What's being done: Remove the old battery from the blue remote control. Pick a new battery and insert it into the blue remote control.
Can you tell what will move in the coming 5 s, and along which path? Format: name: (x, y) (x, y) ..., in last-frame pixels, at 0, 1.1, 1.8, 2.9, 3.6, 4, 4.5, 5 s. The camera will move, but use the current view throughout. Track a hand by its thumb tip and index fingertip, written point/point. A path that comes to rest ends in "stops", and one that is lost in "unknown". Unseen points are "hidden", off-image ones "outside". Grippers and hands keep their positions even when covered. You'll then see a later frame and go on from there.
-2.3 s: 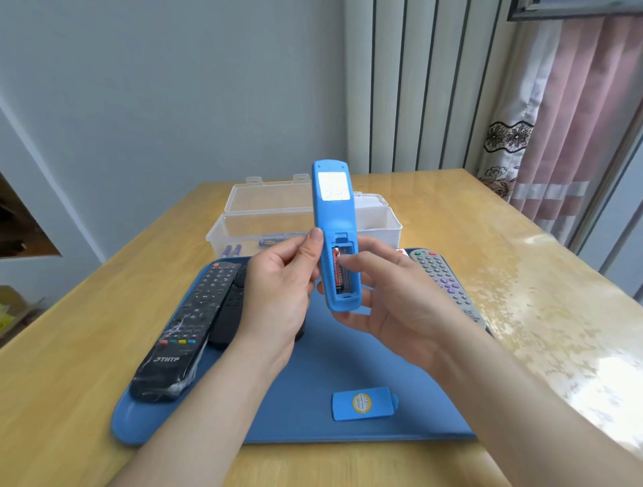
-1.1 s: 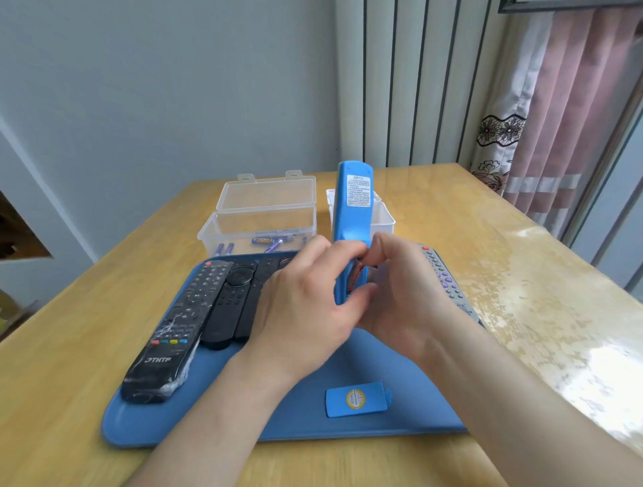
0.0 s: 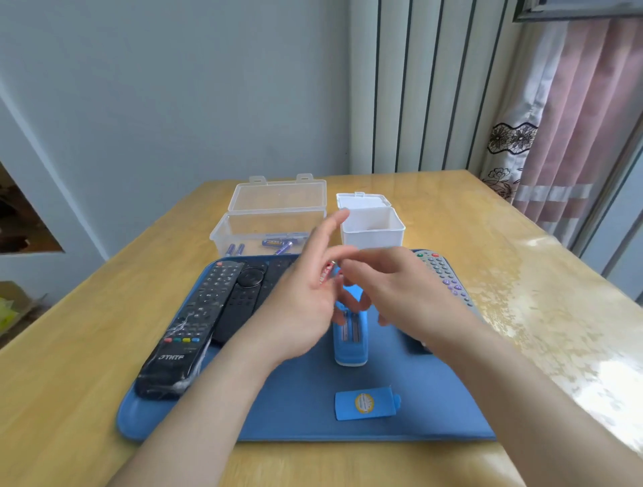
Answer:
blue remote control: (351, 321) (351, 321) (351, 321) (351, 321) (351, 321) (351, 321) (351, 312) (344, 298)
red battery: (328, 270) (356, 222) hidden hidden hidden hidden hidden hidden
purple battery: hidden hidden hidden (314, 234) (329, 250) (336, 259) (334, 311) (334, 282)
purple battery: hidden hidden hidden (340, 236) (340, 244) (344, 259) hidden hidden
left hand: (336, 276)/(360, 211) (269, 196)/(290, 196) (286, 253)/(277, 238) (315, 232)/(330, 208) (352, 264)/(346, 235) (350, 272)/(353, 245) (350, 314)/(357, 314) (343, 279)/(340, 281)
right hand: (345, 264)/(333, 288) (358, 188)/(338, 190) (297, 223)/(293, 224) (341, 224)/(333, 219) (335, 249)/(325, 261) (341, 244)/(332, 262) (364, 291)/(356, 285) (351, 293)/(347, 284)

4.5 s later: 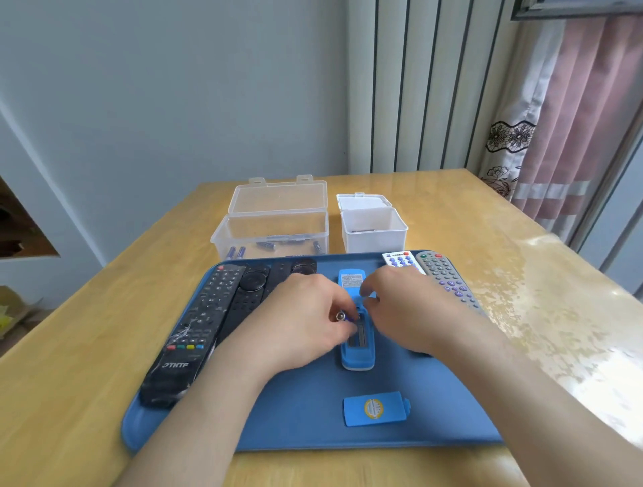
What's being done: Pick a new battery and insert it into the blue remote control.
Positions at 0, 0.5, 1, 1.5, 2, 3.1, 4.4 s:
blue remote control: (356, 315) (348, 301) (344, 276) (370, 246) (374, 241) (388, 227) (359, 242)
purple battery: (341, 316) (339, 287) (333, 270) (354, 272) (368, 266) (376, 243) (358, 272)
purple battery: hidden hidden hidden (390, 283) (390, 273) (387, 274) (348, 270)
left hand: (357, 319)/(363, 319) (349, 284)/(346, 285) (344, 273)/(341, 265) (362, 270)/(363, 262) (364, 277)/(369, 249) (368, 263)/(352, 226) (352, 262)/(357, 243)
right hand: (369, 295)/(361, 288) (357, 297)/(352, 288) (358, 260)/(345, 273) (371, 235)/(354, 245) (375, 227)/(350, 236) (370, 235)/(360, 228) (357, 241)/(334, 236)

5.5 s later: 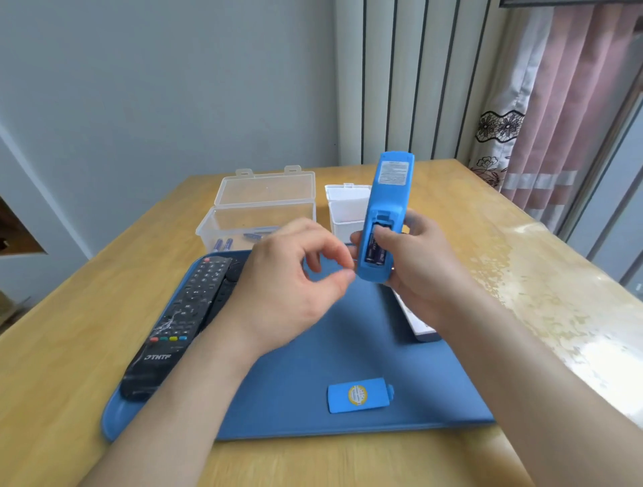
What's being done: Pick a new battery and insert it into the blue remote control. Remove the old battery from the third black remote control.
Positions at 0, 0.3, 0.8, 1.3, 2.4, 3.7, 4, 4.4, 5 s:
blue remote control: (385, 218) (379, 229) (344, 237) (341, 234) (337, 235) (358, 288) (375, 283) (362, 270) (349, 250)
blue battery cover: (360, 395) (362, 397) (332, 248) (343, 254) (344, 260) hidden hidden hidden hidden
purple battery: (381, 246) (379, 255) (356, 261) hidden hidden hidden hidden hidden hidden
purple battery: (372, 245) (370, 255) (347, 272) hidden hidden hidden hidden hidden hidden
slim black remote control: hidden (287, 283) (287, 283) (287, 283) (287, 283) (287, 283) (287, 283) (288, 268) (274, 369)
left hand: (356, 274)/(358, 271) (387, 399)/(400, 380) (327, 232)/(320, 218) (339, 238)/(331, 224) (340, 237)/(340, 220) (356, 291)/(362, 273) (377, 316)/(382, 276) (314, 293)/(304, 276) (322, 315)/(301, 289)
right hand: (373, 231)/(364, 215) (373, 240)/(363, 229) (367, 205)/(314, 233) (361, 203)/(314, 235) (355, 205)/(310, 224) (385, 286)/(389, 257) (372, 256)/(360, 249) (359, 278)/(353, 269) (335, 301)/(305, 295)

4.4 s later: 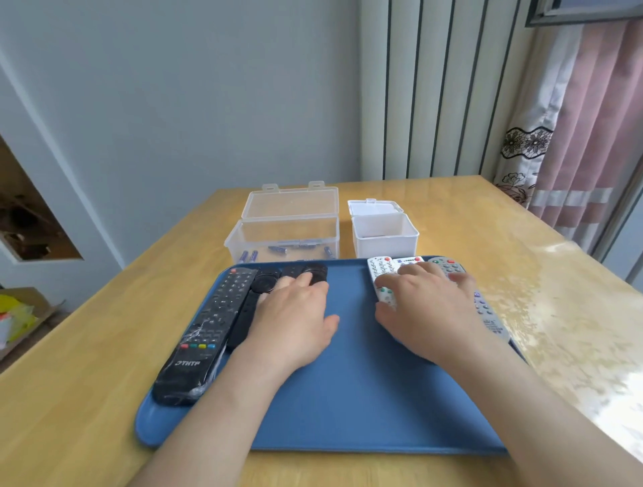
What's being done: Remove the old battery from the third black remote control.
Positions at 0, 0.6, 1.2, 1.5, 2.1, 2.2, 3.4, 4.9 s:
blue remote control: (387, 286) (374, 266) stops
slim black remote control: (314, 281) (301, 380) (339, 270) (339, 278) (341, 273) (343, 276) (334, 269) (385, 258)
black battery cover: hidden hidden (349, 299) (348, 306) (352, 303) (355, 304) (346, 300) (384, 274)
left hand: (337, 307)/(327, 290) (345, 330)/(325, 303) (334, 236)/(343, 252) (339, 246)/(341, 266) (344, 247)/(344, 261) (338, 239)/(340, 272) (341, 247)/(354, 280) (381, 303)/(391, 257)
right hand: (382, 293)/(376, 284) (358, 315)/(328, 308) (345, 255)/(314, 284) (340, 264)/(321, 289) (344, 257)/(324, 291) (353, 247)/(325, 292) (337, 266)/(327, 296) (394, 238)/(370, 248)

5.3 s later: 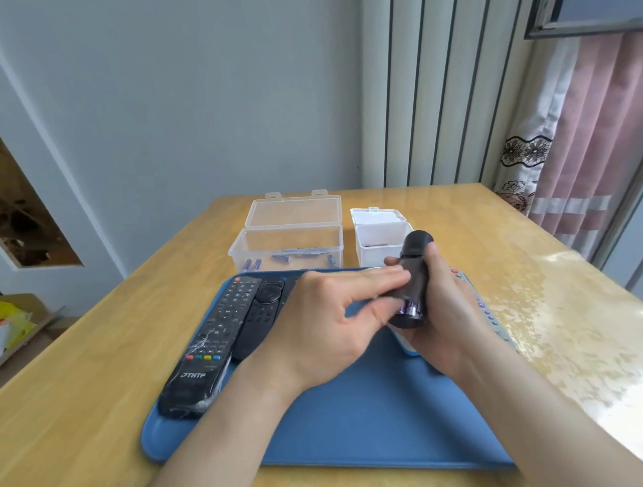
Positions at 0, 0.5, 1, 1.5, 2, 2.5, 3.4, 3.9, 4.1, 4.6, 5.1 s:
slim black remote control: (412, 279) (402, 277) (401, 275) (399, 276) (405, 275) (412, 273) (398, 280) (395, 285) (394, 286) (392, 276) (398, 275)
black battery cover: (408, 283) (345, 402) stops
purple battery: hidden (397, 313) (396, 315) (394, 315) (399, 313) (404, 308) (399, 312) (383, 305) (376, 302) (358, 295) hidden
purple battery: hidden (410, 314) (407, 316) (405, 318) (409, 312) (414, 304) (405, 314) (403, 316) (401, 322) (394, 317) (397, 317)
left hand: (396, 296)/(407, 269) (350, 324)/(377, 332) (394, 322)/(402, 294) (397, 330)/(405, 293) (396, 323)/(405, 296) (402, 315)/(416, 287) (411, 323)/(415, 308) (405, 336)/(413, 325) (405, 298)/(407, 308) (381, 291)/(394, 292) (396, 305)/(400, 300)
right hand: (424, 242)/(384, 260) (409, 238)/(365, 253) (406, 235)/(363, 255) (404, 237)/(362, 258) (413, 237)/(365, 253) (429, 237)/(382, 248) (408, 244)/(365, 258) (401, 250)/(362, 265) (403, 251)/(365, 263) (404, 243)/(355, 253) (416, 241)/(368, 249)

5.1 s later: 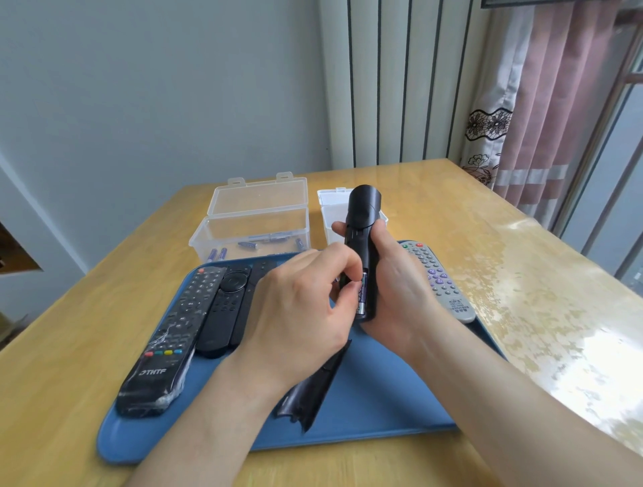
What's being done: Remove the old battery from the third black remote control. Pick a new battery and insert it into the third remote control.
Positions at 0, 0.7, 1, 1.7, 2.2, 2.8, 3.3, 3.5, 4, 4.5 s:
slim black remote control: (362, 252) (343, 247) (317, 233) (334, 221) (337, 222) (323, 231) (350, 326) stops
purple battery: (362, 294) (356, 295) (323, 277) (322, 274) (326, 276) (328, 266) (315, 272) (330, 245) hidden hidden
left hand: (355, 282)/(358, 276) (338, 241)/(345, 280) (305, 235)/(310, 263) (313, 236)/(325, 243) (321, 251)/(319, 229) (336, 270)/(331, 282) (314, 278)/(326, 277) (324, 236)/(347, 243) (360, 192)/(374, 198) (228, 235)/(232, 241)
right hand: (375, 216)/(330, 228) (350, 208)/(305, 226) (324, 271)/(292, 250) (317, 259)/(302, 250) (325, 275)/(303, 253) (324, 238)/(309, 266) (318, 266)/(342, 295) (331, 237)/(333, 234) (374, 202)/(360, 191) (282, 214)/(260, 226)

